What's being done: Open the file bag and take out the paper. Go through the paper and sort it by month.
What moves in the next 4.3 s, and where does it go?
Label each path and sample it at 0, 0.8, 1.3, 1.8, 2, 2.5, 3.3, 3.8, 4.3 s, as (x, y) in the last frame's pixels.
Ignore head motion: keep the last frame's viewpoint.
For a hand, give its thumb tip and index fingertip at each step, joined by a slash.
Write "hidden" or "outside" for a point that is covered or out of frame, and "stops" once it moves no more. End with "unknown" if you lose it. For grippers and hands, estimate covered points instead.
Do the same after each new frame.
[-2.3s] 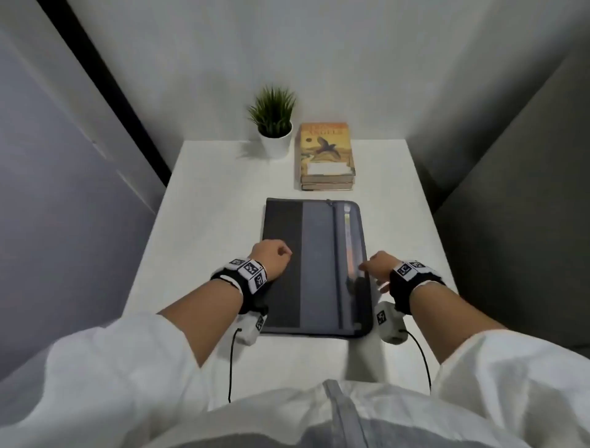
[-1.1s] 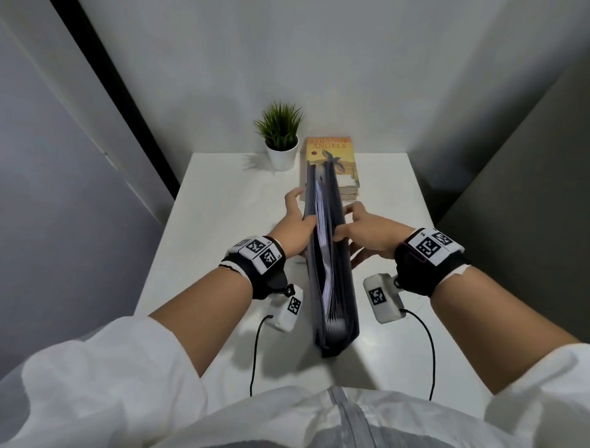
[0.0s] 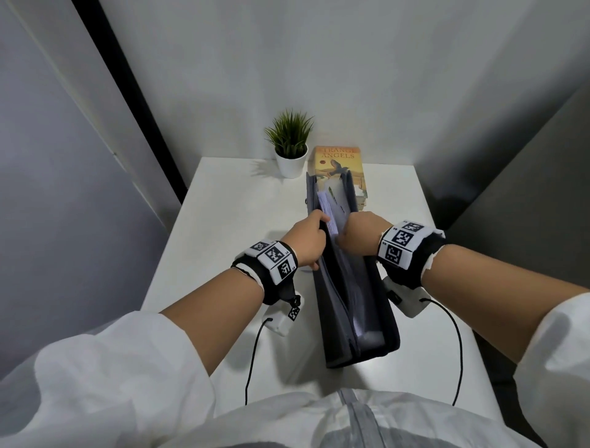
gray and black zippered file bag: (348, 270) (349, 271) (338, 210) (233, 228) (230, 219) (233, 204) stops
stack of month-labeled printed papers: (346, 259) (361, 247) (414, 213) (366, 256) (345, 280) (328, 295) (336, 342) (337, 338) (336, 334)
left hand: (316, 229)/(327, 218) (331, 217)/(311, 189) (280, 221)/(277, 249) (180, 227)/(170, 249) (180, 218)/(167, 239) (230, 235)/(221, 219) (309, 276)/(313, 275) (295, 272)/(304, 270) (301, 278)/(305, 274)
right hand: (337, 235)/(355, 241) (360, 236)/(361, 239) (404, 203)/(394, 193) (396, 246)/(388, 240) (370, 269)/(364, 265) (354, 288)/(366, 295) (365, 310)/(380, 292) (346, 301)/(343, 299) (336, 284)/(332, 282)

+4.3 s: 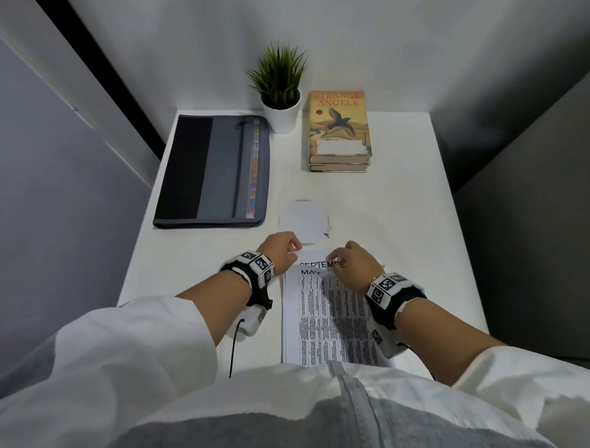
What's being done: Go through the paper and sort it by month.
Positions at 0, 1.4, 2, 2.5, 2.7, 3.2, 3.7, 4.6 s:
left hand: (294, 254)/(298, 249) (308, 249)/(303, 250) (305, 246)/(298, 257) (307, 251)/(307, 252) (301, 255)/(302, 250) (296, 243)/(293, 234) (299, 248)/(302, 248) (298, 253)/(302, 252)
right hand: (333, 261)/(328, 257) (335, 265)/(337, 262) (338, 265)/(342, 268) (332, 257)/(341, 268) (338, 256)/(339, 259) (336, 259)/(343, 271) (343, 259)/(329, 256) (346, 259)/(338, 259)

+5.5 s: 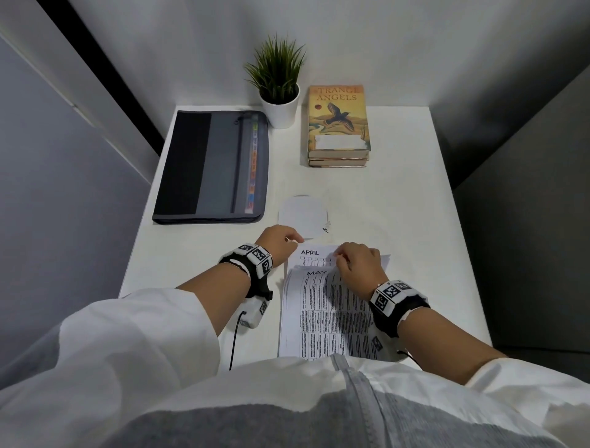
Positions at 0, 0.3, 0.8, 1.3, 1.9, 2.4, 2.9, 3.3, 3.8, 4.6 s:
left hand: (292, 241)/(302, 241) (297, 246)/(304, 246) (301, 247)/(301, 251) (307, 251)/(299, 248) (307, 240)/(289, 255) (295, 242)/(301, 241) (305, 252)/(306, 246) (302, 244)/(301, 248) (316, 243)/(308, 245) (321, 254)/(314, 238)
right hand: (341, 252)/(336, 260) (340, 254)/(332, 245) (343, 255)/(337, 254) (341, 254)/(339, 259) (340, 254)/(340, 253) (342, 253)/(336, 259) (341, 256)/(330, 249) (344, 255)/(342, 261) (336, 251)/(339, 256) (340, 254)/(342, 253)

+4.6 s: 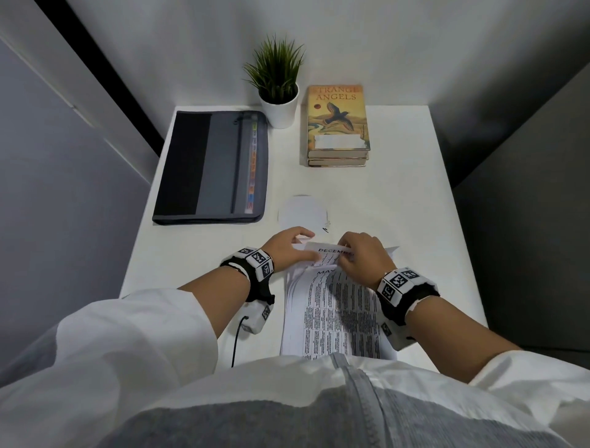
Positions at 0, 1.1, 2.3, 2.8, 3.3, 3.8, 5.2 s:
left hand: (321, 254)/(314, 238) (307, 253)/(304, 253) (302, 246)/(294, 233) (309, 253)/(303, 253) (308, 254)/(302, 253) stops
right hand: (340, 254)/(342, 253) (336, 270)/(339, 263) (337, 269)/(342, 266) (339, 271)/(341, 267) (338, 271)/(340, 266) (338, 273)/(344, 271) (337, 273)/(341, 266)

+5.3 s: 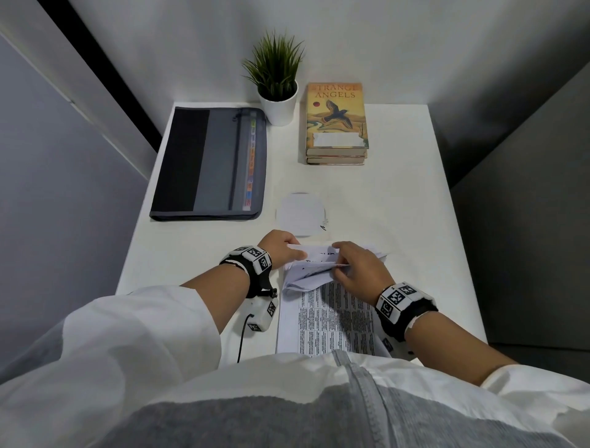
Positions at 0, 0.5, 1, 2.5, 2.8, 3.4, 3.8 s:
left hand: (305, 254)/(298, 251) (299, 245)/(298, 250) (301, 242)/(298, 248) (300, 253)/(300, 255) (309, 250)/(305, 253) (304, 262)/(305, 263) (303, 249)/(298, 253)

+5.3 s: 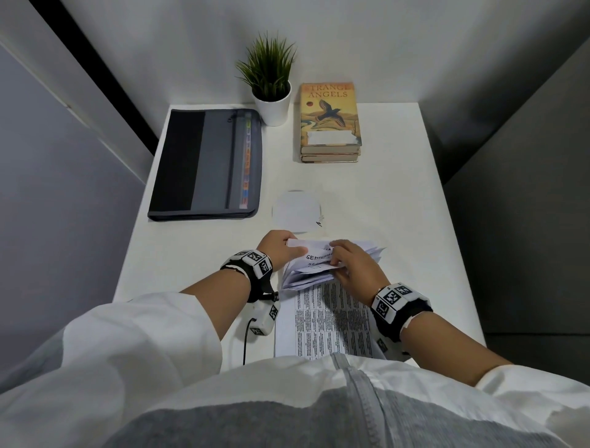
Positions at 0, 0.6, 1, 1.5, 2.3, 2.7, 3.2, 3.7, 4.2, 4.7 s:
left hand: (306, 249)/(297, 250) (305, 252)/(298, 248) (300, 244)/(294, 248) (294, 240)/(293, 247) (303, 249)/(295, 249) (296, 243)/(293, 246) (294, 243)/(291, 245) (291, 240)/(292, 244) (291, 239)/(292, 243) (295, 242)/(294, 245)

